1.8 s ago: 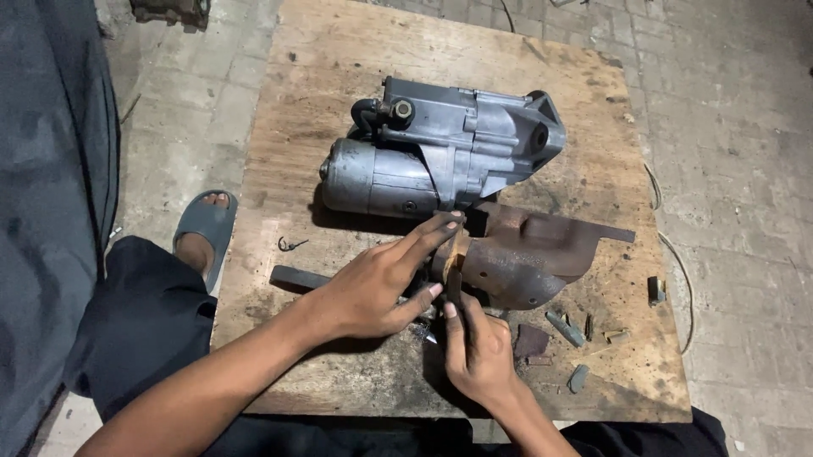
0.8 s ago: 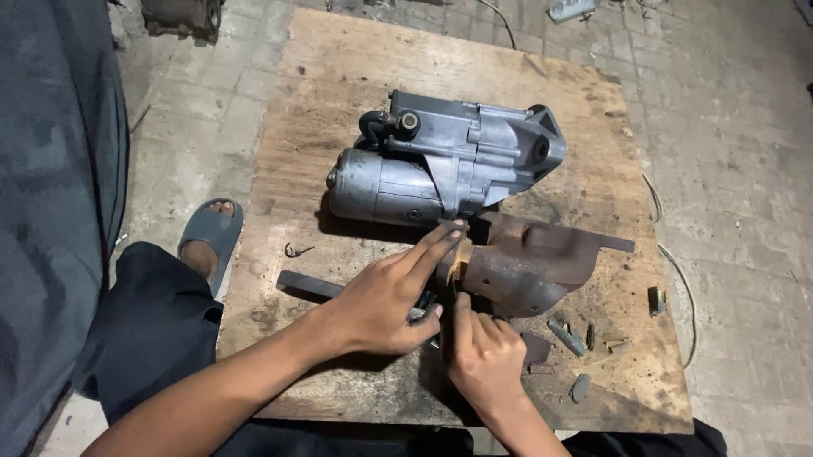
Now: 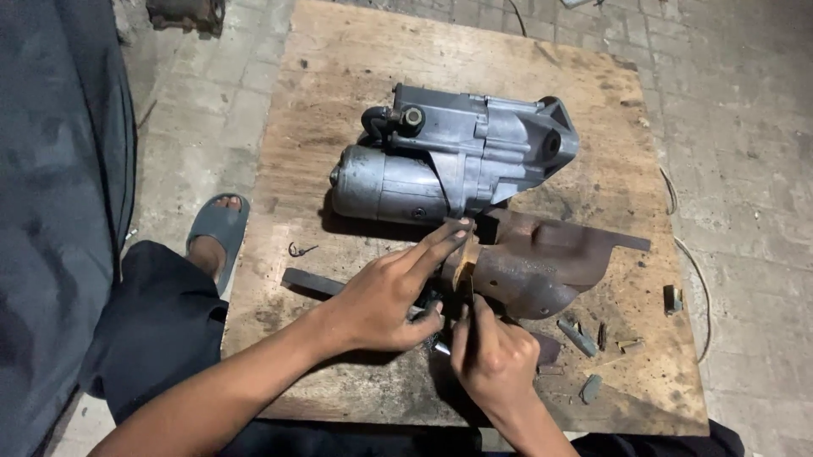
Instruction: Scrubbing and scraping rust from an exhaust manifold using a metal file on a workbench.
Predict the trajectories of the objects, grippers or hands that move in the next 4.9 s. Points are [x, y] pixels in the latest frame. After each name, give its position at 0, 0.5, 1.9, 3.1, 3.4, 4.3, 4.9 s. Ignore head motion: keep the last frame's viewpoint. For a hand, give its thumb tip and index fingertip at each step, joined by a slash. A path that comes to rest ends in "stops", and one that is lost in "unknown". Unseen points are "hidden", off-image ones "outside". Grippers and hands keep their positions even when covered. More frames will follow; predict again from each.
left hand: [441, 313]/[464, 231] [443, 324]/[467, 232] [431, 320]/[468, 234] [421, 315]/[465, 237] [424, 320]/[467, 239] stops
right hand: [467, 312]/[473, 299] [456, 311]/[452, 300] [469, 315]/[468, 304] stops

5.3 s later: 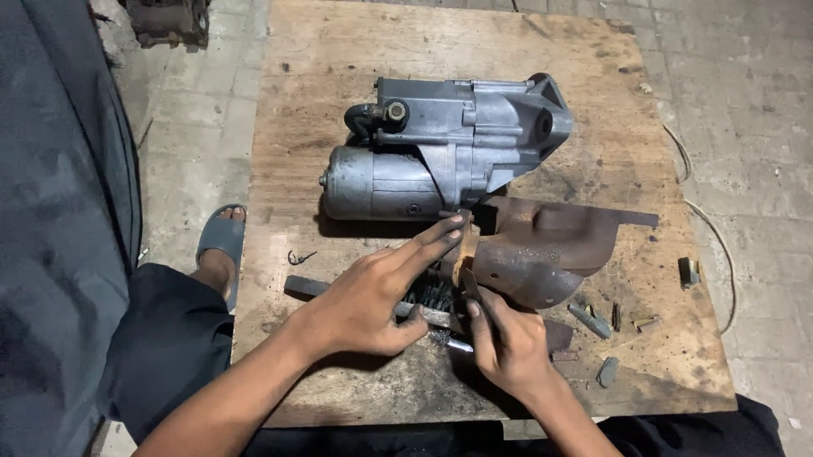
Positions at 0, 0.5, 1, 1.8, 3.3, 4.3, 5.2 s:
rusty exhaust manifold: [539, 249] [539, 250] [540, 252] [542, 253] [549, 256] [562, 267] [539, 250]
flat metal file: [471, 287] [468, 283] [462, 278] [463, 283] [467, 310] [475, 323] [528, 319]
left hand: [428, 320]/[463, 234] [425, 323]/[462, 233] [427, 328]/[464, 235] [429, 324]/[465, 239] [444, 308]/[446, 254] [464, 268]/[473, 253] [436, 274]/[437, 244]
right hand: [476, 309]/[468, 302] [473, 300]/[468, 289] [477, 313]/[469, 285] [461, 306]/[473, 286] [477, 342]/[481, 313] [495, 348]/[495, 327] [546, 328]/[535, 332]

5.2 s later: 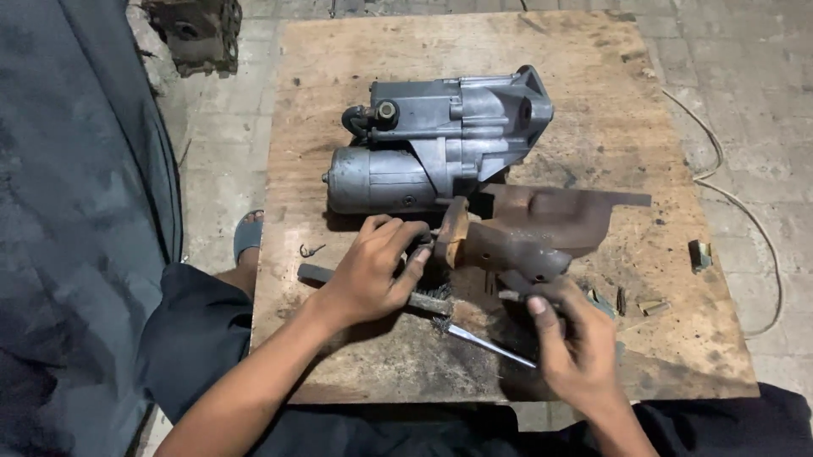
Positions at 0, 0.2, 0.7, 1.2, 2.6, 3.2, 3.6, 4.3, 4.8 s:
rusty exhaust manifold: [528, 231] [533, 233] [545, 240] [554, 240] [533, 240] [534, 238] [531, 239] stops
flat metal file: [518, 297] [532, 298] [569, 291] [530, 338] [471, 311] [471, 309] [471, 308] stops
left hand: [428, 257]/[430, 230] [430, 261]/[429, 240] [459, 333]/[459, 299] [451, 311]/[448, 272] [442, 315]/[437, 250] [441, 314]/[439, 257] [437, 310]/[437, 253] stops
right hand: [535, 304]/[527, 310] [552, 297]/[538, 297] [586, 307]/[582, 299] [536, 353]/[539, 342] [479, 326]/[475, 316] [478, 311]/[476, 315] [489, 321]/[479, 315] [484, 312]/[473, 310] [486, 311]/[474, 307]

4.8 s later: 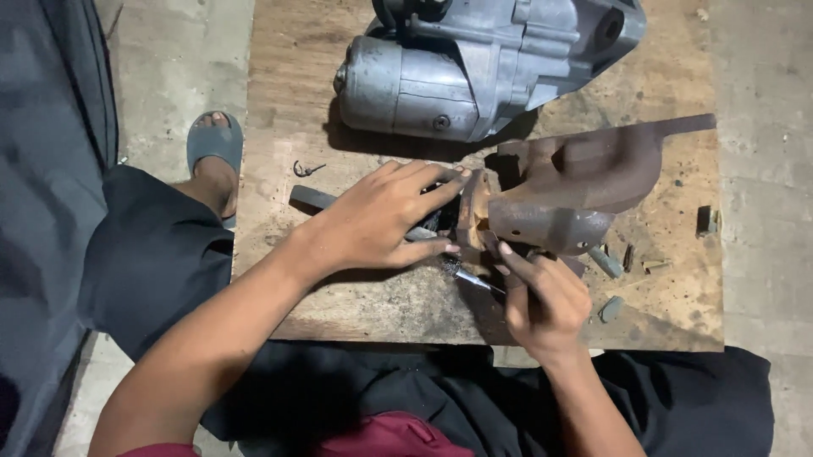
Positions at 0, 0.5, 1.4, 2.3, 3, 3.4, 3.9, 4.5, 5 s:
flat metal file: [493, 248] [491, 244] [491, 249] [502, 250] [500, 247] [497, 255] [497, 252] [505, 260] [509, 265]
right hand: [512, 259]/[500, 253] [508, 262]/[495, 258] [505, 266]/[502, 263] [522, 265]/[517, 258] [516, 266]/[507, 258] [514, 266]/[508, 263] [514, 265]/[504, 258] [509, 268]/[522, 302] [512, 269]/[510, 297]

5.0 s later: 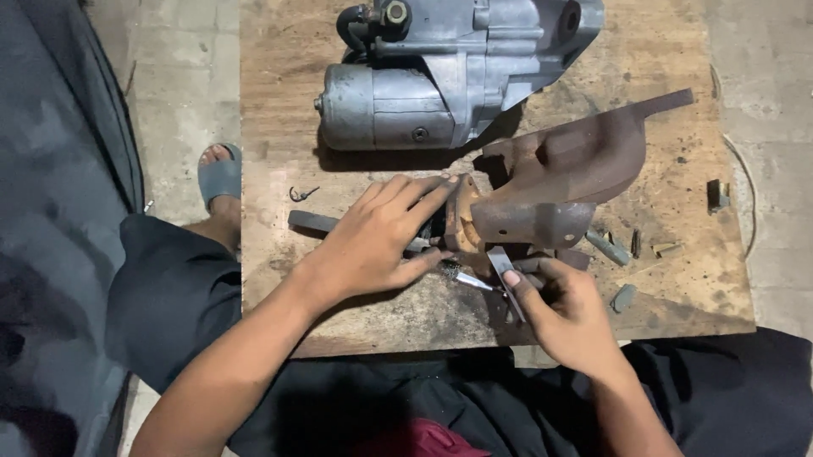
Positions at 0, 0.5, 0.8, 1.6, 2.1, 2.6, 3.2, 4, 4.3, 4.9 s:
flat metal file: [503, 268] [496, 266] [484, 258] [488, 264] [490, 259] [492, 270] [475, 276] [488, 279] [488, 275] [488, 271]
left hand: [441, 256]/[452, 190] [463, 263]/[466, 195] [458, 262]/[464, 196] stops
right hand: [507, 271]/[508, 300] [506, 283]/[506, 269] [498, 282]/[498, 271] [495, 283]/[497, 282] [494, 276]/[494, 285] [494, 266]/[490, 294] [483, 280]/[467, 290] [489, 264]/[482, 293] stops

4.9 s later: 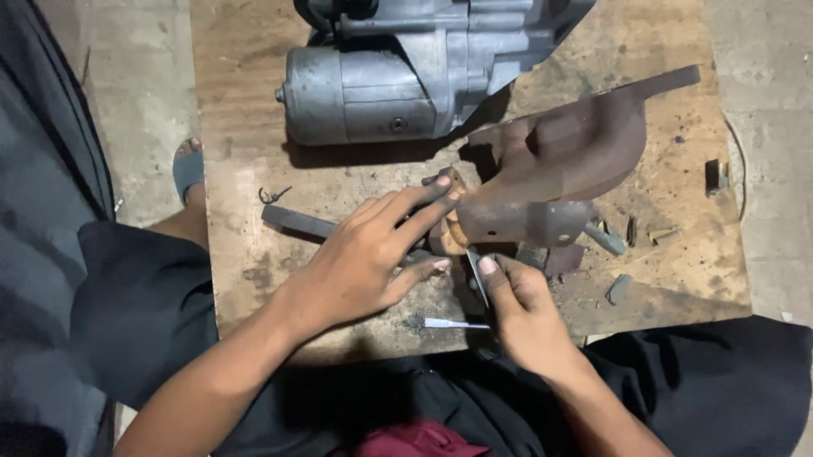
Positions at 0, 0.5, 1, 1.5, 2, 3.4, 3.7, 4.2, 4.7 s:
flat metal file: [478, 273] [479, 273] [478, 273] [472, 272] [544, 270] [567, 271] [641, 190] [626, 208] [721, 266]
left hand: [444, 266]/[452, 202] [442, 270]/[454, 202] [433, 271]/[448, 205] [448, 269]/[450, 207] [489, 271]/[508, 213] [476, 287]/[478, 223] [476, 290]/[480, 215] [474, 282]/[475, 204] [473, 277]/[471, 204]
right hand: [483, 261]/[475, 295] [484, 258]/[481, 295] [485, 259]/[495, 298] [478, 257]/[479, 293] [552, 296]/[546, 263] [589, 295]/[594, 281] [641, 239]/[658, 213] [631, 257]/[642, 233] [721, 322]/[782, 297]

